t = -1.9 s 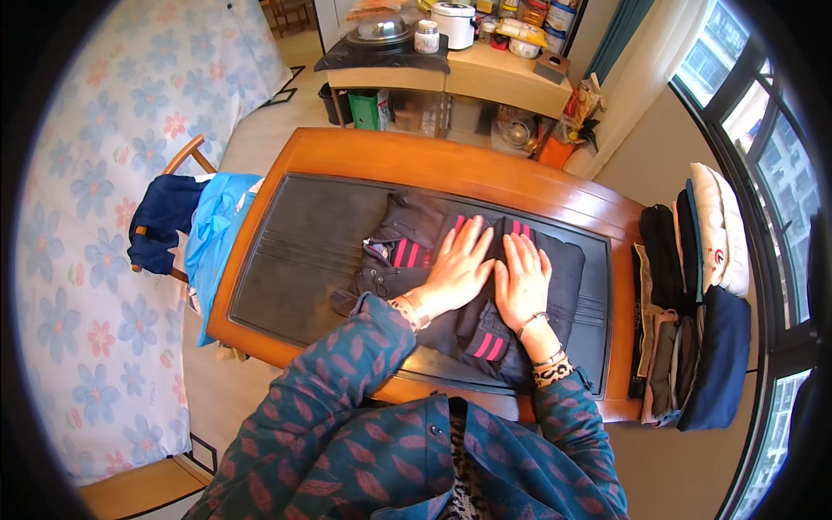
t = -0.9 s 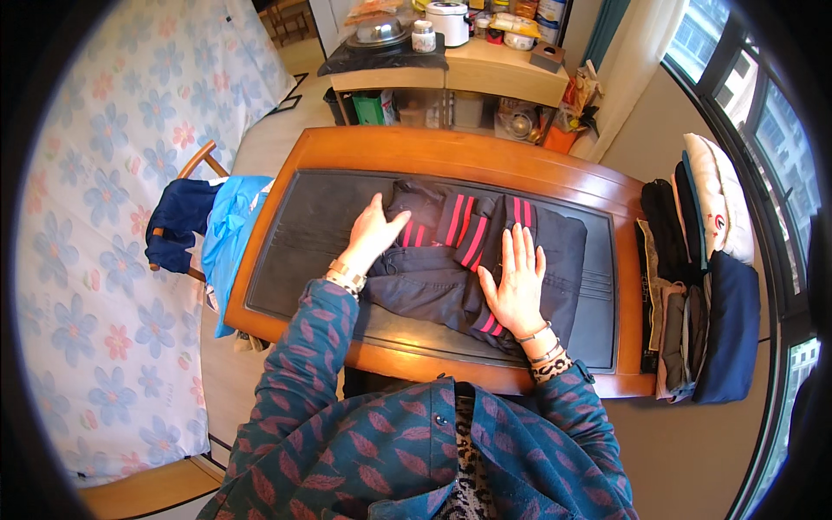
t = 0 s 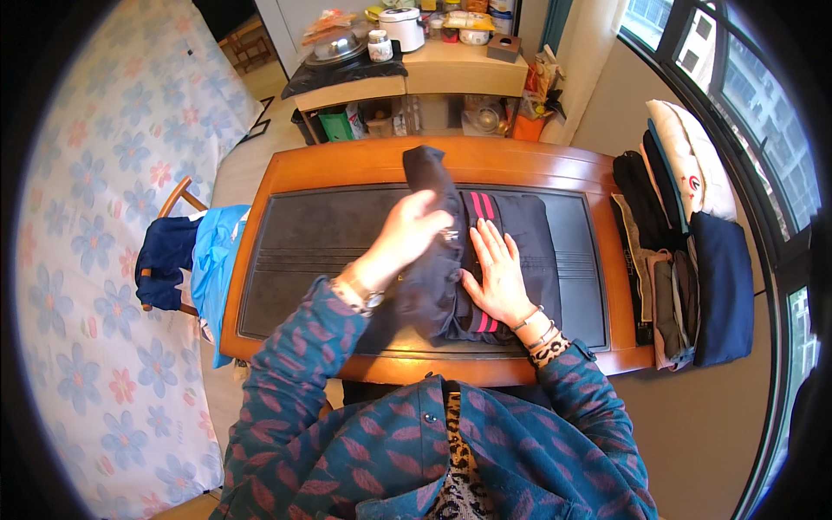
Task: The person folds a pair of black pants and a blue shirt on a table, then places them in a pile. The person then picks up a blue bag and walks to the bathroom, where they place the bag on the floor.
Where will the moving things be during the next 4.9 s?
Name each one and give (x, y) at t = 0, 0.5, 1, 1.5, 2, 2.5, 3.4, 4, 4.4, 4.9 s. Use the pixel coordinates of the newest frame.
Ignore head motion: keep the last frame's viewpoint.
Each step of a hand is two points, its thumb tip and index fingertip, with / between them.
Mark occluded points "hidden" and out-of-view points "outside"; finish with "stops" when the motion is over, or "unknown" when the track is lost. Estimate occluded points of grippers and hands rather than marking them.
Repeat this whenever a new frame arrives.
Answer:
black jacket with red stripes: (468, 257) (492, 255) (500, 256) (503, 261) stops
left hand: (444, 218)/(448, 213) (502, 238)/(485, 232) (516, 254)/(502, 246) (516, 257)/(500, 252) (517, 260)/(507, 245) (521, 264)/(518, 235) (539, 269)/(526, 246) (542, 266)/(521, 256) (531, 238)/(522, 236) (522, 241)/(517, 212)
right hand: (466, 274)/(475, 229) (492, 263)/(496, 234) (519, 247)/(515, 242) (525, 242)/(523, 237) (530, 215)/(527, 218) (528, 206)/(532, 201) (525, 187)/(531, 186) (508, 188)/(512, 181) (506, 198)/(506, 188) (505, 179)/(513, 179)

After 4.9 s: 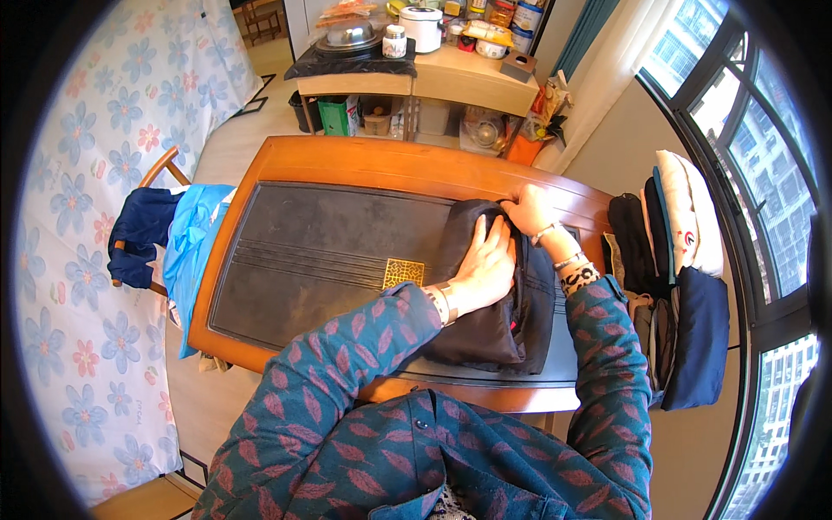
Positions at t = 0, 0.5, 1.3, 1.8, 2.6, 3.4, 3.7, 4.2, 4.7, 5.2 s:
left hand: (509, 269)/(509, 239) (516, 263)/(525, 253) (502, 258)/(503, 252) (489, 325)/(484, 285) (491, 294)/(476, 262) (496, 333)/(508, 295) (490, 335)/(505, 299) (493, 341)/(502, 319) (480, 346)/(502, 335) (491, 306)/(503, 302)
right hand: (501, 203)/(509, 203) (499, 236)/(499, 223) (496, 297)/(517, 287) (504, 288)/(516, 284) (506, 328)/(501, 318) (504, 345)/(512, 343) (505, 331)/(514, 327) (517, 354)/(520, 350) (509, 348)/(513, 345) (487, 336)/(492, 331)

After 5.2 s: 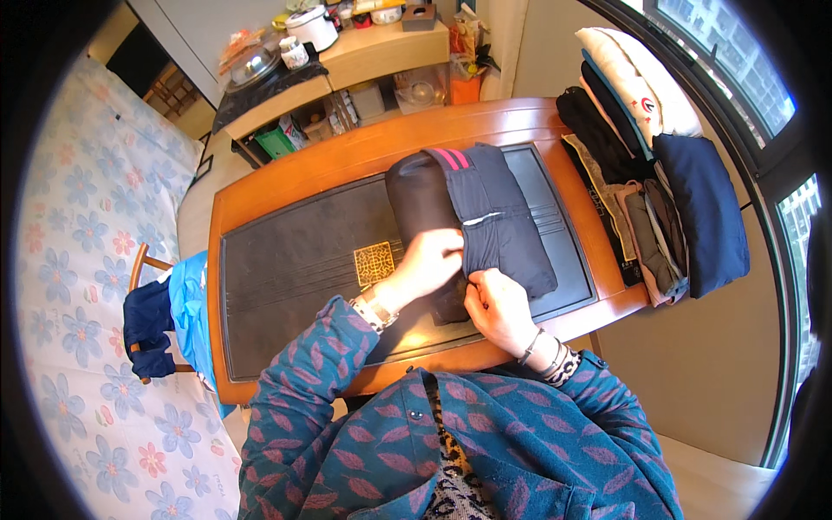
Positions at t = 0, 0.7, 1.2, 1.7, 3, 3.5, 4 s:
black jacket with red stripes: (469, 229) (454, 248) (447, 246) (439, 241) (421, 239) stops
left hand: (464, 257)/(474, 248) (400, 257)/(390, 242) (390, 254)/(385, 248) (396, 283)/(392, 268) (392, 310)/(388, 299) (375, 291)/(384, 271) (365, 298)/(364, 276)
right hand: (472, 287)/(474, 281) (540, 253)/(533, 246) (405, 311)/(401, 266) (413, 271)/(426, 277) (405, 301)/(401, 286) (406, 331)/(396, 294) (381, 309)/(378, 301)

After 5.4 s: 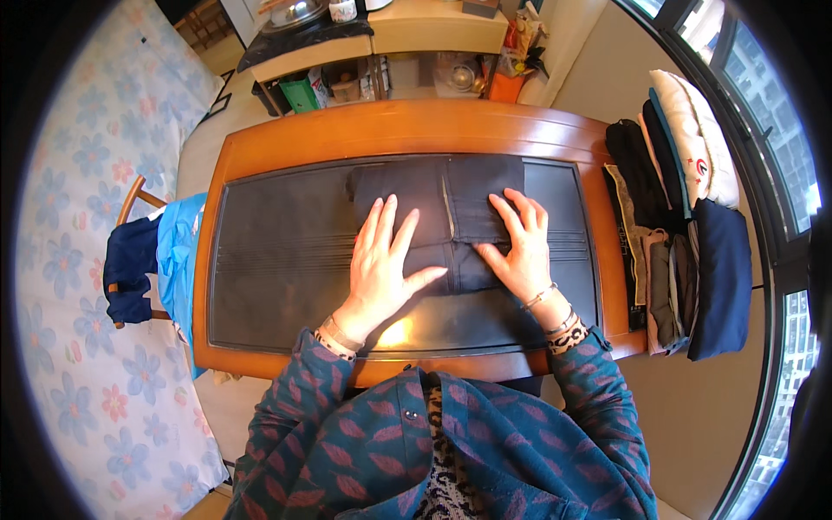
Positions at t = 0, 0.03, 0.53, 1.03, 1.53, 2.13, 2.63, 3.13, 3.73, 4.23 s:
black jacket with red stripes: (439, 224) (440, 223) (441, 226) (442, 227) (449, 227) (455, 236) (452, 228) (451, 228) (447, 226) (451, 220)
left hand: (438, 268)/(414, 215) (437, 265)/(417, 212) (439, 260)/(415, 212) (439, 265)/(413, 216) (439, 267)/(417, 225) (427, 272)/(410, 222) (415, 271)/(408, 228) (410, 269)/(401, 227) (396, 251)/(396, 228) (418, 248)/(411, 203)
right hand: (488, 245)/(493, 198) (493, 243)/(494, 199) (512, 252)/(494, 223) (525, 245)/(509, 205) (533, 260)/(534, 237) (531, 295)/(532, 277) (505, 285)/(538, 228) (506, 281)/(525, 239) (465, 243)/(470, 199) (413, 220)/(397, 192)

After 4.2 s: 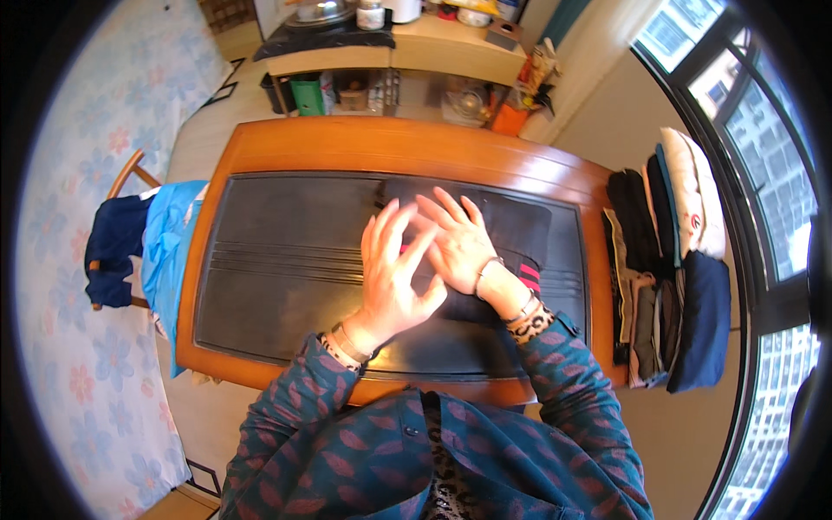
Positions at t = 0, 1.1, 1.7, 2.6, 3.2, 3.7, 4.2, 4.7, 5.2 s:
black jacket with red stripes: (465, 250) (459, 253) (459, 251) (433, 263) (459, 281) (452, 273) (450, 278) (458, 269) (447, 260)
left hand: (432, 273)/(433, 229) (454, 290)/(452, 239) (440, 311)/(478, 272) (389, 244)/(395, 241) (429, 260)/(428, 216) (483, 280)/(468, 233) (483, 316)/(465, 267) (475, 342)/(471, 294) (487, 349)/(497, 307)
right hand: (425, 243)/(412, 213) (496, 250)/(536, 226) (514, 241)/(540, 226) (534, 238)/(531, 221) (442, 330)/(454, 273) (452, 332)/(465, 273) (461, 329)/(473, 269) (474, 309)/(491, 262) (507, 276)/(521, 250)

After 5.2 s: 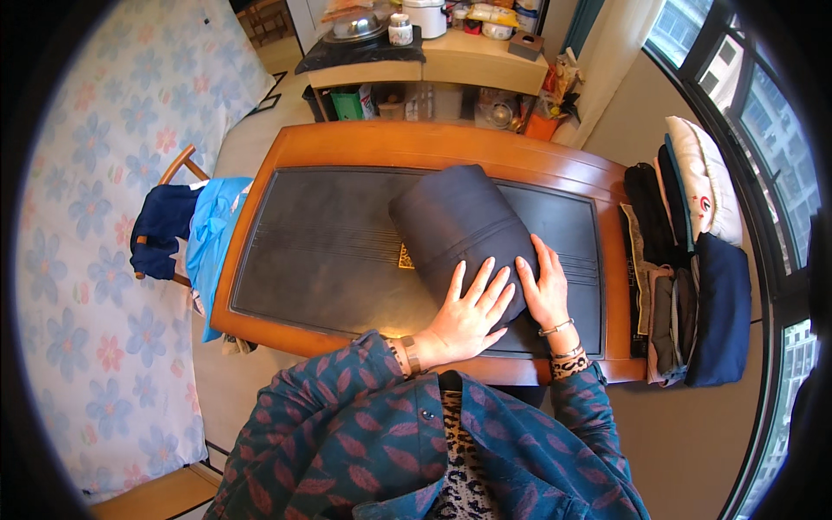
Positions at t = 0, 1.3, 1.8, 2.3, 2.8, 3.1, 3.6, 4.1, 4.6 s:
black jacket with red stripes: (465, 244) (424, 246) (334, 202) (323, 217) (463, 267) (492, 281) stops
left hand: (502, 331)/(510, 288) (399, 296)/(411, 257) (319, 240)/(288, 219) (321, 247)/(294, 229) (393, 270)/(394, 239) (439, 293)/(428, 245) (438, 307)/(432, 262) (424, 295)/(426, 285) (486, 290)/(498, 252)
right hand: (522, 261)/(536, 238) (450, 331)/(458, 293) (469, 290)/(474, 268) (452, 309)/(452, 295) (585, 257)/(567, 243) (545, 290)/(580, 260) (482, 315)/(488, 277) (492, 320)/(484, 301) (481, 331)/(486, 309)

